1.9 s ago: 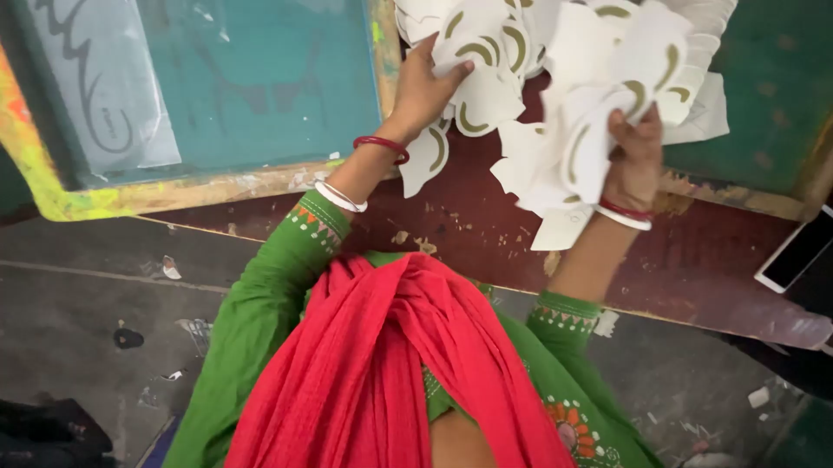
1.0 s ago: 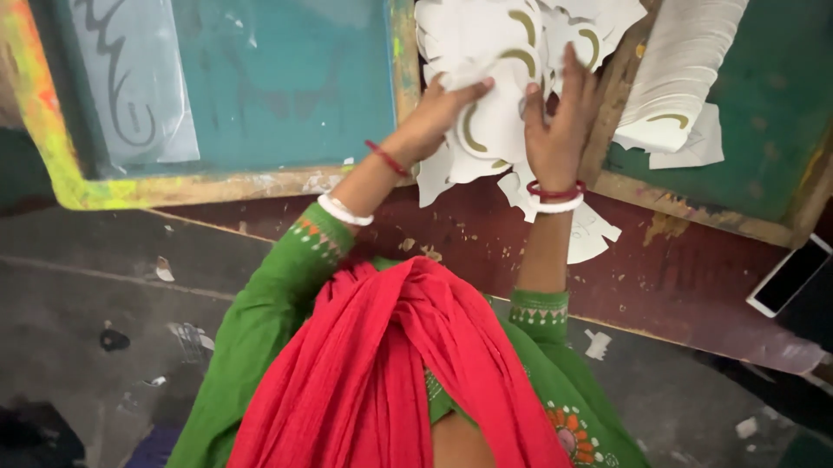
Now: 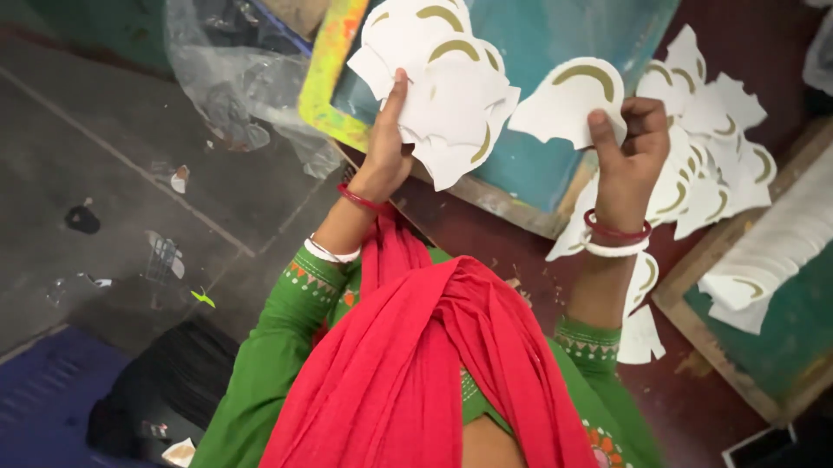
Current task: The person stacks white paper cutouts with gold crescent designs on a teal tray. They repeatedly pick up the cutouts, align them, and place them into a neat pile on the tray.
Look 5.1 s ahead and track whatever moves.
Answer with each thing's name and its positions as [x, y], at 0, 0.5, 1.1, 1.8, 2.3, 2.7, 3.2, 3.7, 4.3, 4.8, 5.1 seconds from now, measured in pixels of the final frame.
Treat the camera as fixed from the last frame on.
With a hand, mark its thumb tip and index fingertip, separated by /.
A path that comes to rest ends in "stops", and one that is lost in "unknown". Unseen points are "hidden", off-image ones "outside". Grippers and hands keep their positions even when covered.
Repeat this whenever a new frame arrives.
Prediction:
bunch of white cutouts with gold crescents: [436, 85] [442, 61] [437, 65] [445, 64] [452, 71] [444, 72] [466, 83] [472, 85] [460, 79] [448, 54] [458, 64]
white cutout with gold crescent: [573, 104] [554, 108] hidden hidden hidden hidden hidden hidden hidden hidden hidden
white cutout with gold crescent: hidden hidden hidden hidden [502, 94] [575, 110] hidden hidden hidden hidden hidden
white cutout with gold crescent: hidden hidden hidden hidden hidden hidden hidden hidden [467, 135] [482, 120] [504, 100]
left hand: [398, 76]/[431, 69] [405, 89]/[443, 84] [414, 76]/[435, 62] [413, 74]/[434, 59] [440, 93]/[461, 84] [454, 106]/[450, 84] [470, 128]/[473, 115] [474, 125]/[477, 112] [444, 93]/[456, 74] [422, 80]/[460, 71] [445, 87]/[469, 75]
right hand: [595, 113]/[616, 108] [438, 126]/[453, 87] [583, 138]/[604, 133] [608, 105]/[616, 92] [523, 104]/[534, 91] [590, 103]/[627, 90] [537, 43]/[545, 30] [514, 71]/[544, 37] [620, 86]/[639, 76] [505, 121]/[521, 116] [523, 91]/[559, 63]

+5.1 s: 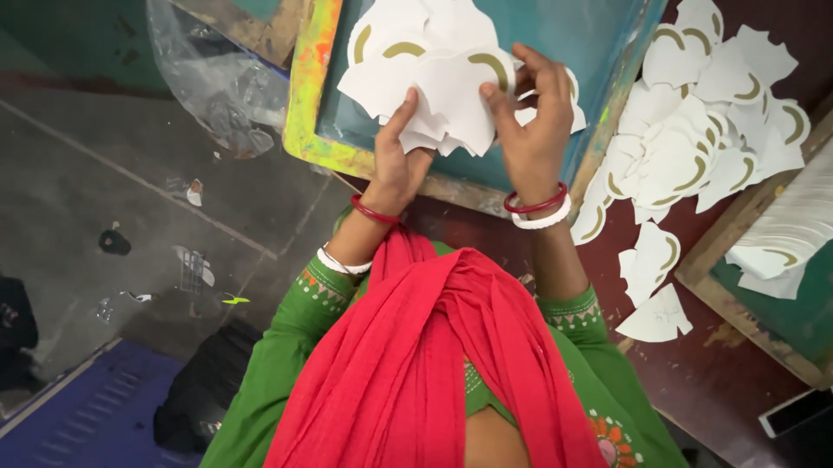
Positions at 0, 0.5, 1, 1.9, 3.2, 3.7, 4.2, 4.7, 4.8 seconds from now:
bunch of white cutouts with gold crescents: [416, 68] [380, 59] [372, 61] [371, 53] [368, 62] [356, 63] [378, 59] [401, 65] [411, 66]
white cutout with gold crescent: [466, 97] [495, 150] [540, 102] [546, 104] [618, 73] [519, 42] stops
left hand: [408, 92]/[432, 76] [387, 74]/[409, 53] [380, 71]/[399, 49] [379, 70]/[394, 53] [371, 83]/[382, 61] [360, 79]/[373, 61] [380, 80]/[399, 60] [429, 122]/[428, 93] [418, 119]/[423, 84]
right hand: [481, 86]/[513, 53] [537, 142]/[541, 122] [583, 87]/[578, 61] [573, 119]/[571, 104] [648, 58]/[641, 46] [548, 130]/[583, 61] [528, 83]/[545, 44] [434, 66]/[441, 46] [449, 58]/[455, 34]

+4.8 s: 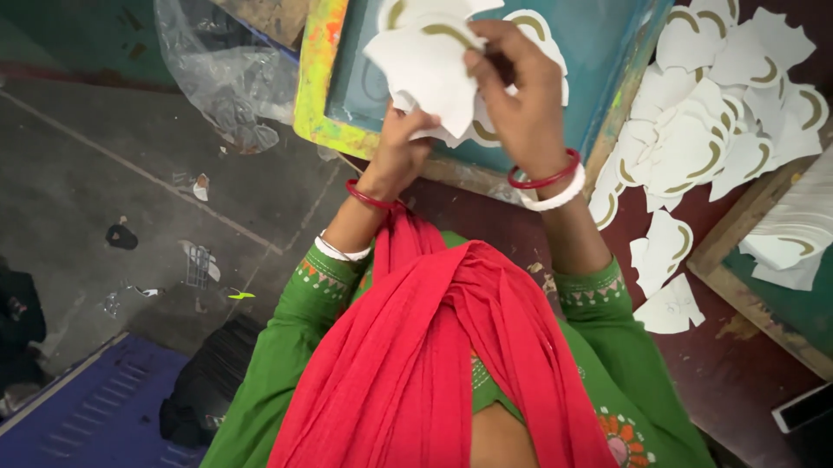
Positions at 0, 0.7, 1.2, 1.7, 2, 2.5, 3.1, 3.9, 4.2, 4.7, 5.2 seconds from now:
bunch of white cutouts with gold crescents: [427, 62] [434, 75] [446, 87] [449, 93] [434, 86] [409, 72] [454, 86] [452, 72] [439, 72] [434, 64] [439, 73]
white cutout with gold crescent: hidden hidden hidden [456, 125] [457, 140] [508, 147] hidden hidden hidden hidden hidden
left hand: [431, 116]/[437, 81] [414, 68]/[441, 61] [429, 72]/[454, 72] [436, 75]/[455, 79] [418, 66]/[441, 67] [405, 63]/[414, 49] [468, 82]/[450, 79] [397, 55]/[452, 39] [392, 69]/[448, 61] [381, 82]/[431, 68] [384, 76]/[428, 58]
right hand: [467, 56]/[474, 31] [524, 87]/[522, 69] [464, 107]/[478, 82] [450, 106]/[473, 71] [477, 162]/[478, 161] [541, 132]/[539, 119] [445, 163]/[426, 156] [497, 79]/[502, 66] [462, 78]/[482, 53] [466, 120]/[476, 112] [470, 164]/[456, 153]

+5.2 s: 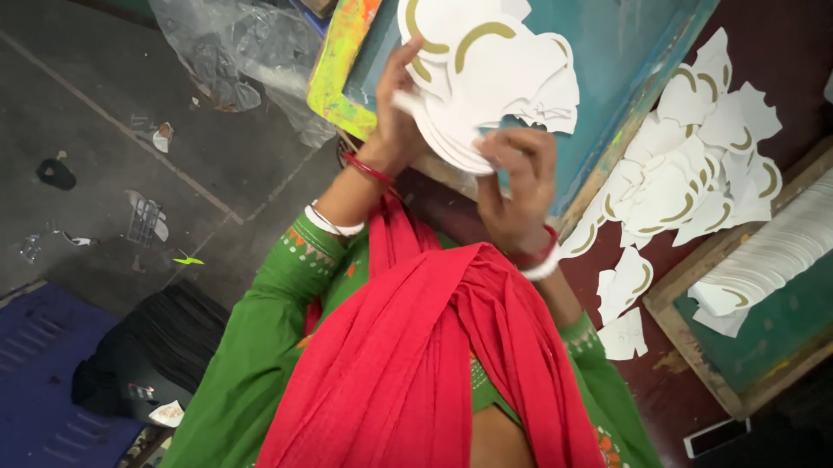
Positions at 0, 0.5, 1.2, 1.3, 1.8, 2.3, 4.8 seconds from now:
bunch of white cutouts with gold crescents: [469, 55] [481, 56] [472, 51] [487, 59] [485, 121] [491, 124] hidden
white cutout with gold crescent: [475, 29] [475, 29] [475, 29] [475, 29] [475, 29] [475, 29] outside
left hand: [411, 42]/[459, 35] [466, 55]/[479, 70] [461, 55]/[477, 58] [466, 69]/[482, 83] [483, 88]/[481, 140] [500, 76]/[487, 145] [444, 60]/[451, 17]
right hand: [487, 157]/[483, 143] [521, 91]/[530, 73] [567, 138]/[582, 129] [565, 128]/[580, 121] [547, 108]/[533, 94] [558, 123]/[543, 107] [464, 4]/outside

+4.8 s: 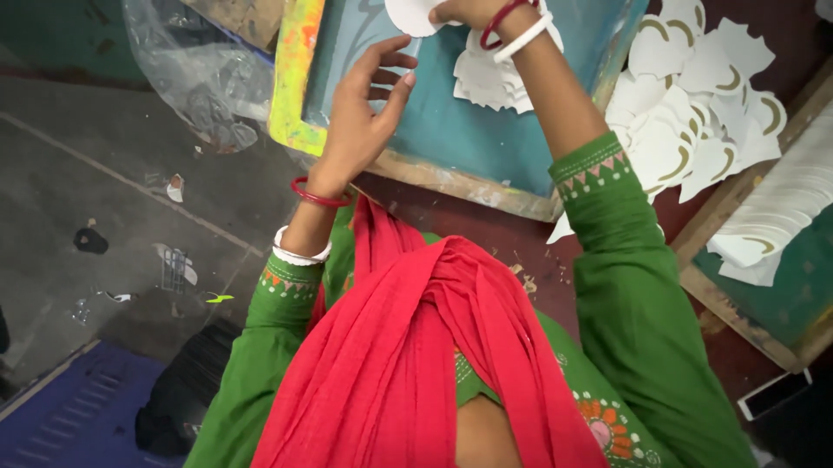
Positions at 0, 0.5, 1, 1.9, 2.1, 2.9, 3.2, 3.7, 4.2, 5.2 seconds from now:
stack of white cutouts with gold crescents: [497, 72] [497, 72] [513, 58] [538, 57] [527, 53] [517, 54] [533, 49] [531, 41] [535, 28] hidden
left hand: [410, 79]/[406, 38] [403, 89]/[403, 52] [513, 31]/[506, 1] [507, 69]/[530, 0] [495, 71]/outside [497, 67]/[527, 1] [503, 61]/[529, 18] [505, 59]/[531, 13] [497, 38]/outside [461, 66]/outside
right hand: [433, 15]/[450, 7] [568, 25]/[568, 24] [525, 32]/[544, 15] [515, 78]/[542, 50] [510, 83]/[540, 42] [511, 69]/[529, 42] [521, 63]/[542, 32] [514, 59]/[543, 25] [527, 49]/[555, 19] outside

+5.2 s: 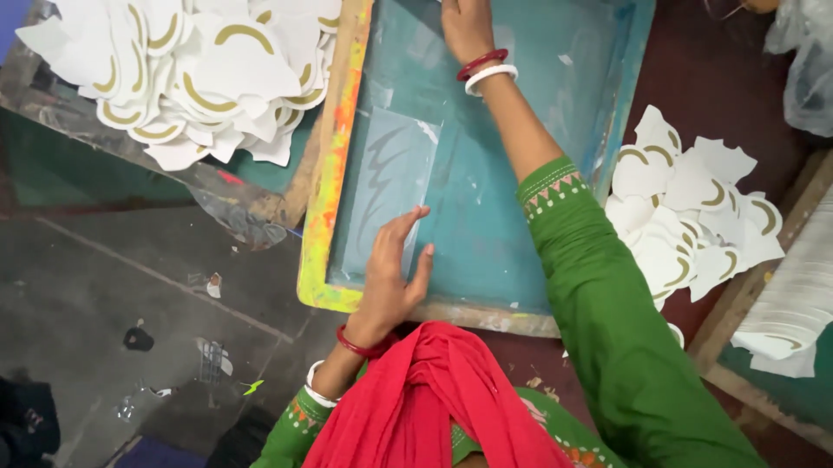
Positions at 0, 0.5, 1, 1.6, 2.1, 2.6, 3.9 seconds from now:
plain white cutout: [640, 448] [640, 448] [640, 448] [640, 448] [654, 431] [621, 410] [657, 454]
small bunch of white cutouts with gold crescents: [626, 382] [626, 382] [626, 382] [626, 382] [626, 382] [626, 382] [582, 376]
white cutout with gold crescent: [564, 345] [564, 345] [564, 345] [564, 345] [564, 345] [564, 345] [544, 341]
left hand: [428, 247]/[417, 204] [424, 246]/[414, 210] [432, 253]/[428, 219] [484, 360]/[510, 351] [514, 383]/[536, 374] [495, 266]/[502, 241] [512, 308]/[512, 250]

